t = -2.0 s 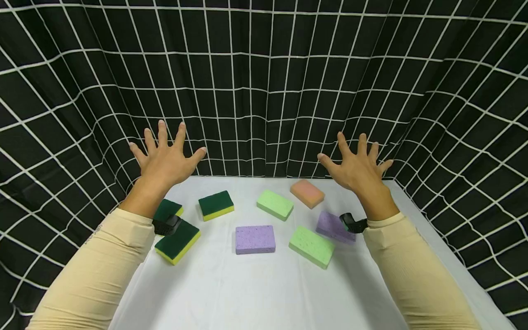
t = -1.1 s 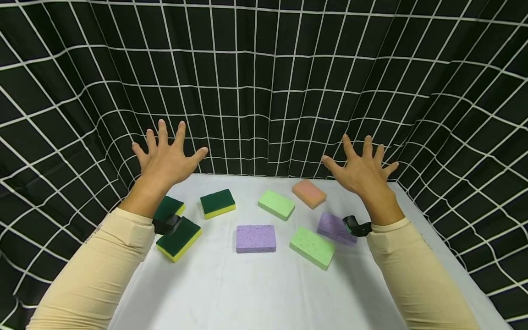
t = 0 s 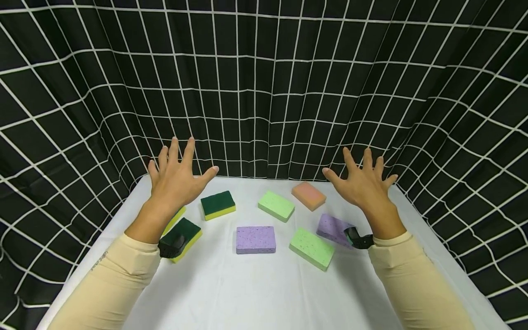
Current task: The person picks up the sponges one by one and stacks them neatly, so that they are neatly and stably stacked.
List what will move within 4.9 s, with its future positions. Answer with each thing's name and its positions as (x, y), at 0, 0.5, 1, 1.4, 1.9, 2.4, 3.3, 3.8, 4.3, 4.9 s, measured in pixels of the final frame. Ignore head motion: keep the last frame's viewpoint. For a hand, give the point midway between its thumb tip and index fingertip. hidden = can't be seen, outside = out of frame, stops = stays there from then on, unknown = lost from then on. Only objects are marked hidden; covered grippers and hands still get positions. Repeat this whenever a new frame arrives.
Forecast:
left hand: (209, 152) (212, 161) (222, 177) (233, 192) (240, 207) (243, 217) (244, 228) (245, 237) stops
right hand: (342, 158) (341, 162) (340, 166) stops

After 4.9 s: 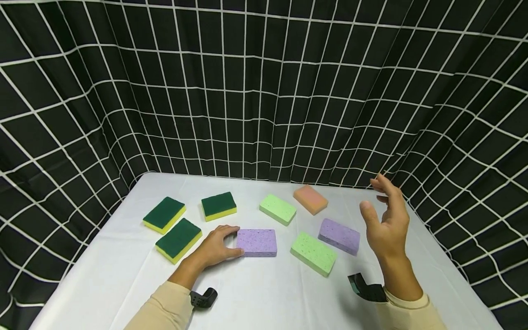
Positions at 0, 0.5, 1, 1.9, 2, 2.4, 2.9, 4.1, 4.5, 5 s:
light green speckled sponge: (314, 254) (314, 254) (314, 254) (314, 254) (314, 254) (314, 253) (319, 246) (330, 215) (316, 210) (296, 209)
right hand: (375, 187) (360, 216) (346, 233) (333, 251) (332, 253) (329, 260) (338, 252) (353, 222) (338, 216) (317, 212)

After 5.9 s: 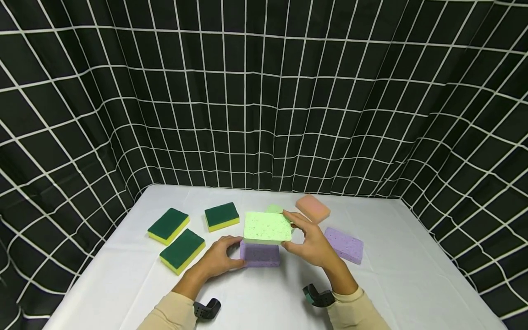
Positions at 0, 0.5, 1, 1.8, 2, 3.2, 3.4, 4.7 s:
light green speckled sponge: (267, 227) (264, 235) (262, 240) (260, 245) stops
right hand: (289, 228) (284, 234) (281, 238) (281, 244) (280, 245) (281, 246) (280, 245) (309, 220)

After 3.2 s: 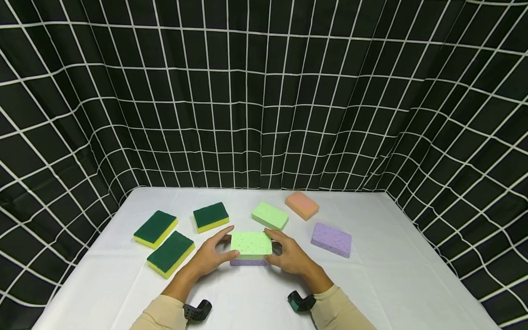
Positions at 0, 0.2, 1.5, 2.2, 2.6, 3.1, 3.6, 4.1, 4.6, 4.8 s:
right hand: (271, 243) (270, 243) (297, 216) (350, 203) (363, 206) (360, 216) (353, 228) (348, 237) stops

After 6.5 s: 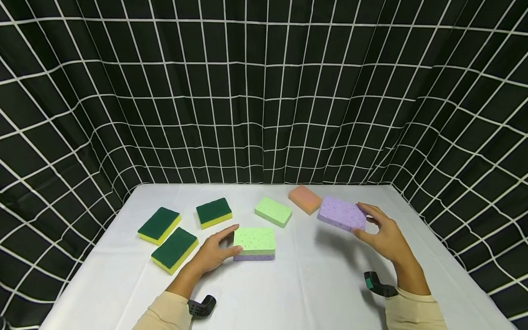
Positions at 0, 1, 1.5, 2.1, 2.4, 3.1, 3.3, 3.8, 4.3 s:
purple speckled sponge: (342, 214) (323, 205) (303, 204) (276, 209) (266, 215) (258, 223) (256, 227) (254, 234) (255, 236)
right hand: (360, 217) (342, 209) (322, 208) (296, 213) (285, 217) (276, 224) (274, 227) (272, 233) (271, 234)

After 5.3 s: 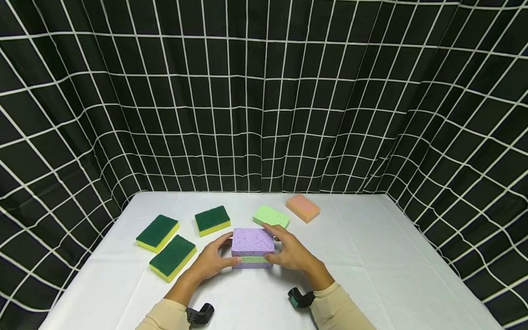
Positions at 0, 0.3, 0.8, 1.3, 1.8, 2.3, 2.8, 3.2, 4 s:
right hand: (269, 240) (269, 240) (269, 239) (284, 219) (293, 207) (288, 217) (290, 223) (290, 224) (298, 219)

